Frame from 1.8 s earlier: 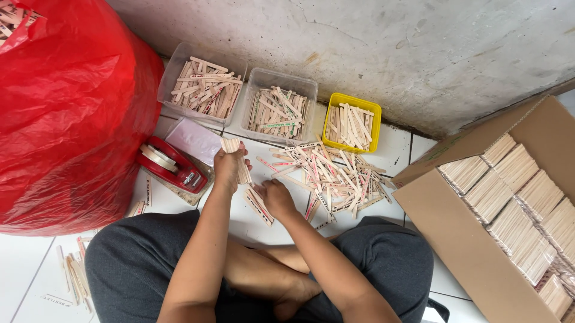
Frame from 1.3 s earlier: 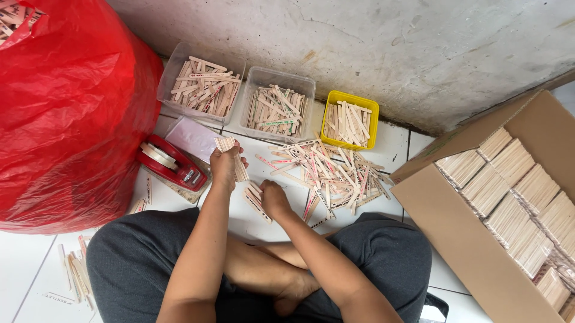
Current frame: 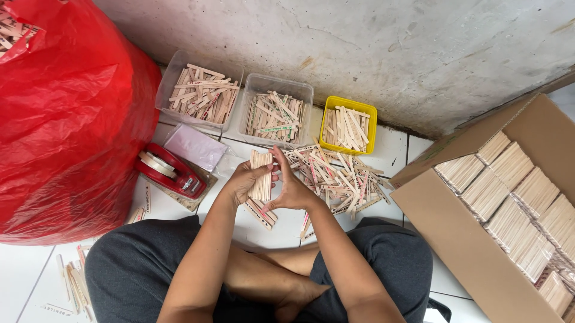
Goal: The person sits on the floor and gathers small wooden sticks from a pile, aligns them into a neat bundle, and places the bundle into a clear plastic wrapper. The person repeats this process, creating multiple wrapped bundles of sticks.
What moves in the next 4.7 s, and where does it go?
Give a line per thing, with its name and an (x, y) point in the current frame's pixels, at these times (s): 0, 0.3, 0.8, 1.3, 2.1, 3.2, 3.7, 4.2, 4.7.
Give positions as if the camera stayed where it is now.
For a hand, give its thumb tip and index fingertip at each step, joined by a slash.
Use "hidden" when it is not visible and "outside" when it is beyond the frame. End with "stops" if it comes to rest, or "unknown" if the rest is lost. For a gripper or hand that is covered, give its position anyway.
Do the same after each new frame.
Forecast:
bundle of wooden sticks: (261, 176) (254, 172) (233, 165) (264, 172) (264, 175) (269, 178) (280, 181) (269, 172) (263, 166)
small bunch of printed wooden sticks: (261, 213) (261, 213) (252, 204) (261, 214) stops
left hand: (275, 168)/(272, 167) (269, 162)/(263, 158) (241, 152)/(233, 153) (274, 161)/(266, 157) (279, 165)/(273, 164) (287, 177)/(280, 167) (291, 185)/(286, 175) (279, 167)/(273, 158) (275, 159)/(265, 155)
right hand: (260, 215)/(276, 146) (254, 208)/(274, 148) (259, 205)/(260, 200) (274, 172)/(275, 167) (261, 209)/(279, 145) (274, 170)/(286, 146) (273, 168)/(278, 154) (272, 177)/(281, 153) (256, 189)/(264, 166)

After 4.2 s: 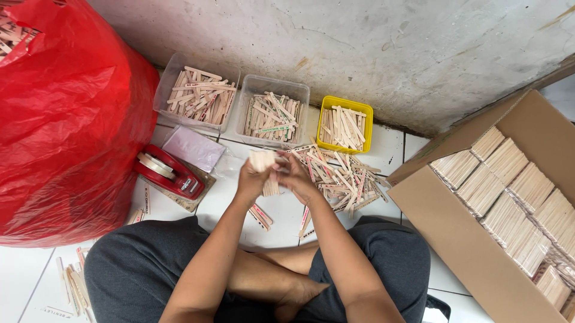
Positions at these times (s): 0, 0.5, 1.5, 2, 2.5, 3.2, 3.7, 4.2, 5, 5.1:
bundle of wooden sticks: (266, 170) (259, 165) (197, 141) (159, 147) (161, 145) (158, 150) (160, 148) (221, 165) (260, 177) (258, 178)
clear plastic wrapper: hidden hidden hidden hidden (202, 151) (201, 149) (195, 144) (255, 157) (283, 163) (277, 151)
left hand: (276, 166)/(269, 157) (271, 158)/(261, 154) (209, 126)/(193, 124) (168, 130)/(159, 132) (169, 127)/(162, 130) (168, 136)/(157, 134) (167, 138)/(158, 133) (241, 166)/(235, 155) (278, 177)/(272, 172) (276, 177)/(270, 173)
right hand: (268, 176)/(277, 152) (253, 188)/(261, 165) (253, 185)/(249, 177) (222, 165)/(212, 158) (224, 165)/(223, 166) (229, 167)/(224, 165) (206, 158)/(204, 159) (244, 151)/(244, 135) (282, 163)/(278, 162) (281, 167)/(279, 166)

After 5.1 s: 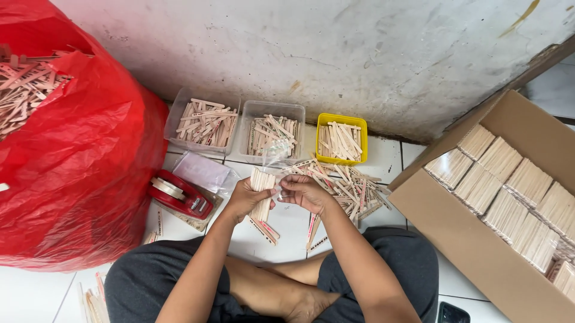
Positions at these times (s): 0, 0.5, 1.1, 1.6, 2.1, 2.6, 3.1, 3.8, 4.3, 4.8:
bundle of wooden sticks: (261, 194) (258, 194) (257, 192) (249, 183) (249, 178) (248, 176) (249, 177) (261, 180) (291, 167) (290, 172)
clear plastic wrapper: (278, 168) (277, 184) (269, 170) (257, 171) (254, 165) (250, 162) (246, 164) (240, 174) (236, 155) (258, 162)
left hand: (277, 191)/(272, 188) (275, 187)/(269, 184) (271, 185)/(267, 181) (253, 171)/(247, 175) (254, 165)/(247, 169) (251, 163)/(246, 166) (250, 165)/(247, 167) (258, 169)/(258, 171) (240, 163)/(232, 158) (263, 171)/(254, 166)
right hand: (282, 183)/(281, 182) (277, 178)/(282, 193) (279, 176)/(279, 175) (256, 189)/(265, 180) (255, 189)/(264, 178) (256, 193)/(262, 173) (259, 194)/(260, 169) (269, 173)/(275, 173) (302, 159)/(306, 161) (300, 168)/(305, 170)

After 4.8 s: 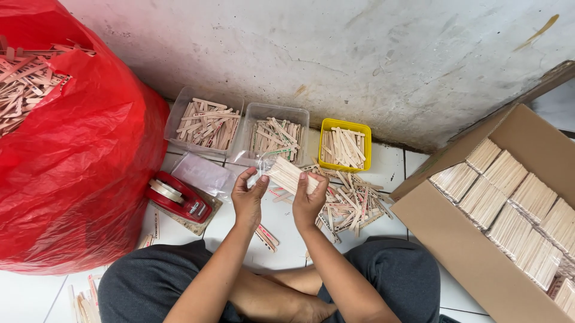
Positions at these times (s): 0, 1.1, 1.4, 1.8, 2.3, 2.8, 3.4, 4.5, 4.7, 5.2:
bundle of wooden sticks: (292, 178) (284, 177) (261, 191) (249, 186) (247, 181) (241, 182) (210, 180) stops
clear plastic wrapper: (259, 166) (268, 173) (256, 184) (246, 183) (246, 179) (240, 180) (208, 180) stops
small bunch of printed wooden sticks: (266, 236) (266, 236) (266, 236) (266, 236) (266, 236) (266, 236) (257, 223) (262, 211) (263, 209) (265, 203)
left hand: (265, 176)/(255, 169) (252, 182)/(232, 180) (253, 173)/(248, 168) (254, 172)/(252, 170) (261, 173)/(256, 172) (251, 173)/(246, 171) (217, 167)/(217, 171) stops
right hand: (303, 174)/(307, 176) (295, 176)/(302, 175) (272, 187)/(276, 183) (260, 206)/(264, 184) (261, 197)/(269, 193) (271, 187)/(269, 183) (260, 230)/(263, 223) (271, 216)/(266, 205) (271, 216)/(265, 203) (268, 207)/(266, 200)

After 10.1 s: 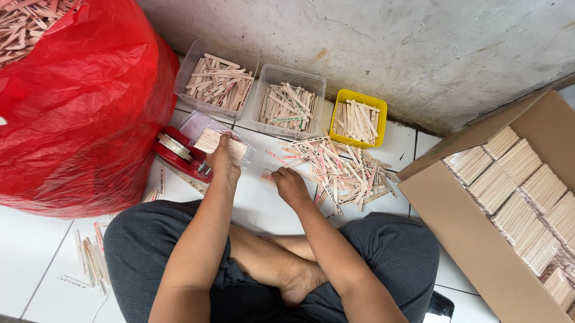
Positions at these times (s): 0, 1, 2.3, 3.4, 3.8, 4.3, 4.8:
bundle of wooden sticks: (221, 145) (221, 146) (220, 146) (220, 145) (221, 146) (222, 147) (244, 152)
clear plastic wrapper: (222, 144) (222, 145) (221, 145) (221, 145) (222, 145) (223, 147) (245, 152)
small bunch of printed wooden sticks: (270, 177) (269, 178) (269, 179) (272, 177) (274, 177) (275, 177) (282, 161)
left hand: (229, 133)/(223, 138) (229, 133)/(221, 138) (228, 134)/(216, 140) (226, 135)/(213, 141) (227, 135)/(214, 140) (230, 135)/(218, 140) (254, 142)/(245, 144)
right hand: (278, 179)/(273, 176) (274, 183)/(274, 179) (275, 186)/(273, 184) (279, 185)/(275, 180) (279, 186)/(275, 183) (280, 184)/(277, 175) (288, 167)/(282, 157)

